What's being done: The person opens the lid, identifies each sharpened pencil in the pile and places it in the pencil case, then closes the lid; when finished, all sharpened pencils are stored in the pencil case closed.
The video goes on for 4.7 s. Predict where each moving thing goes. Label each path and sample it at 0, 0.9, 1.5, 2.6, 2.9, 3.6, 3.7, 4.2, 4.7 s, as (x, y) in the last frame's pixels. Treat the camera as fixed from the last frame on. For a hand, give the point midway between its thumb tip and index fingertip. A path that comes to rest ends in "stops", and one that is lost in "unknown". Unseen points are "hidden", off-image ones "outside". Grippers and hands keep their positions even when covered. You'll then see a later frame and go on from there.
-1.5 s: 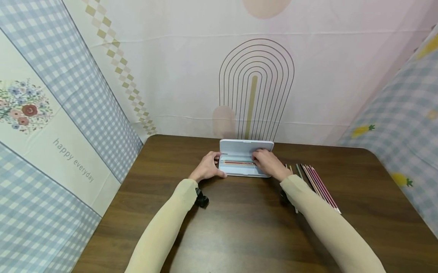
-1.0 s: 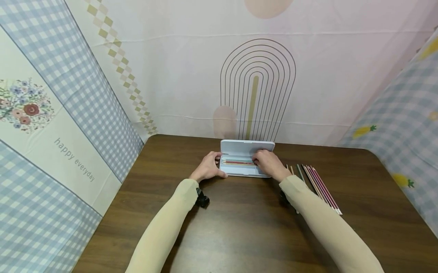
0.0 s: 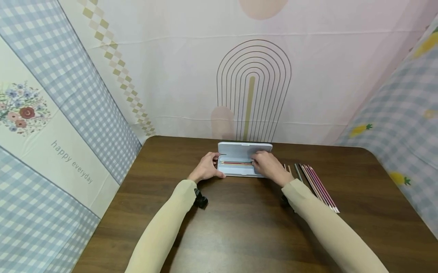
yellow pencil: (312, 184) hidden hidden (312, 185) (311, 184) (306, 174) (304, 175) (287, 170) (269, 166)
right hand: (255, 163) (273, 164) (302, 175) (320, 194) (319, 196) (315, 186) (313, 185) (301, 179) (283, 172)

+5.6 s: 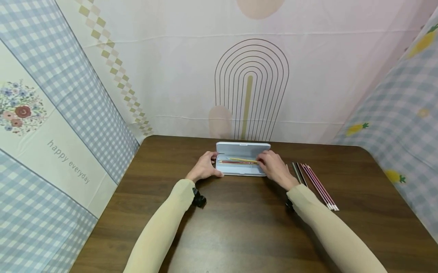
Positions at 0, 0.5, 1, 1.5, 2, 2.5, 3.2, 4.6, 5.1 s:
right hand: (259, 162) (251, 159) (250, 159) (251, 161) (252, 160) (252, 161) (264, 166) (324, 194) (324, 195)

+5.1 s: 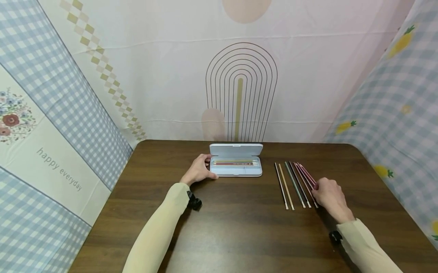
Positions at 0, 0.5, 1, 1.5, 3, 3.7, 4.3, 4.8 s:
dark blue pencil: (311, 180) (306, 174) (286, 168) (262, 166) (233, 163) stops
right hand: (316, 192) (313, 187) (298, 181) (276, 173) (245, 162) (245, 161) (262, 163) (293, 173)

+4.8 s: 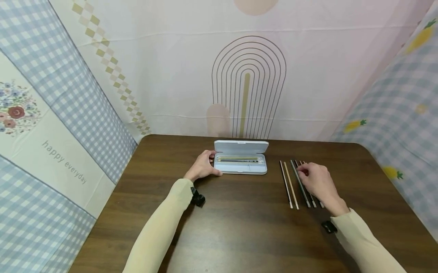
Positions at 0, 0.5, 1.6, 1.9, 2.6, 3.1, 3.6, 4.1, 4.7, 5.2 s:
red striped pencil: (321, 183) (320, 182) (320, 184) (319, 183) (309, 175) (278, 169) (255, 161) (241, 159) stops
right hand: (299, 171) (325, 186) (328, 190) (327, 191) (319, 185) (289, 174) (266, 164) (254, 160) (249, 159) (251, 158)

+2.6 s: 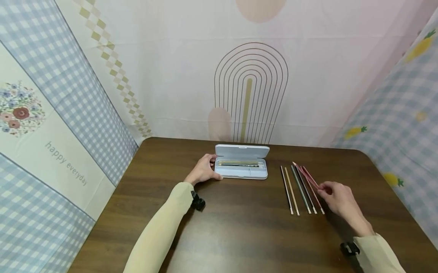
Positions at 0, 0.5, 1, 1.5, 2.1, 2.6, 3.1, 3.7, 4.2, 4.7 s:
red striped pencil: (310, 180) (279, 174) (256, 165) (242, 163) (239, 163) (239, 163) (239, 163) (240, 163) hidden hidden
right hand: (319, 190) (290, 179) (267, 169) (255, 165) (250, 163) (251, 162) (251, 162) (266, 144) (260, 161) (258, 167)

